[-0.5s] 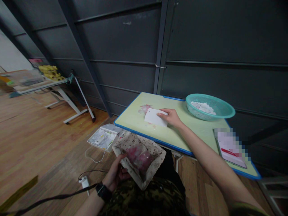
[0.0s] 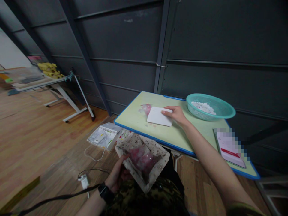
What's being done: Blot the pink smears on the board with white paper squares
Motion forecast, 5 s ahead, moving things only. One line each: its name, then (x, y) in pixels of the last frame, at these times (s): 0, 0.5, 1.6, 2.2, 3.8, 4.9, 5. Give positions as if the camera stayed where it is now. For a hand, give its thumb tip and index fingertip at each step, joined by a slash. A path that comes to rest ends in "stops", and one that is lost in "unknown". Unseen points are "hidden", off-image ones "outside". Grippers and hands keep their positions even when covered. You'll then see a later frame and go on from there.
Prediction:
wicker basket with floral fabric lining: (143, 158) hidden (140, 154) (140, 154) (139, 155) (138, 153) (138, 153)
white rectangular scraper card: (160, 116) (164, 125) (148, 131) (155, 125) (162, 120) (171, 134) (165, 136)
right hand: (162, 112)/(161, 112) (169, 127)/(167, 125) (155, 133)/(151, 131) (162, 126)/(159, 124) (166, 117)/(165, 116) (175, 129)/(175, 128) (169, 131)/(168, 130)

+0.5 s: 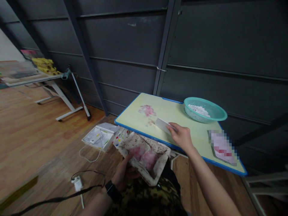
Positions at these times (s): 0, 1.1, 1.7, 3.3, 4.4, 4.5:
white rectangular scraper card: (163, 126) (149, 131) (155, 125) (162, 121) (170, 134) (164, 136)
right hand: (169, 127)/(166, 126) (156, 133)/(152, 131) (162, 126)/(159, 124) (166, 118)/(165, 117) (174, 130)/(174, 129) (168, 131)/(168, 130)

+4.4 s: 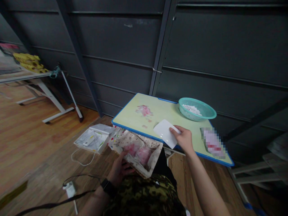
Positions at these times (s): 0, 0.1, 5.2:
white rectangular scraper card: (166, 133) (161, 135) (156, 114)
left hand: (127, 152)/(129, 155) (127, 152)/(129, 155) (123, 152)/(124, 153)
right hand: (171, 128)/(170, 127) (165, 130)/(164, 129) (158, 110)/(157, 110)

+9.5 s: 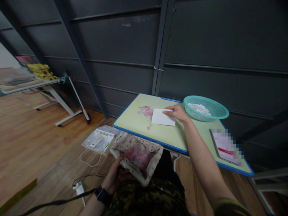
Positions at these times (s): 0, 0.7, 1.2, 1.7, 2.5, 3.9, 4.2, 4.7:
white rectangular scraper card: (163, 117) (150, 128) (154, 122) (174, 118) (157, 118) (155, 122) (148, 130) (161, 110)
right hand: (164, 113)/(163, 113) (156, 129)/(153, 127) (159, 120)/(157, 119) (175, 113)/(176, 114) (158, 114)/(158, 115) (158, 119)/(157, 119) (150, 124)/(150, 125) (163, 103)/(162, 103)

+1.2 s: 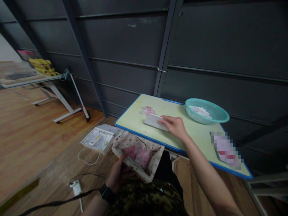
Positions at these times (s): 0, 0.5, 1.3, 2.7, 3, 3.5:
white rectangular scraper card: (156, 122) (176, 119) (159, 119) (157, 123) (150, 130) (163, 111)
right hand: (161, 120)/(159, 119) (177, 114)/(178, 115) (160, 115)/(160, 115) (161, 119)/(159, 119) (153, 124)/(152, 125) (166, 105)/(164, 104)

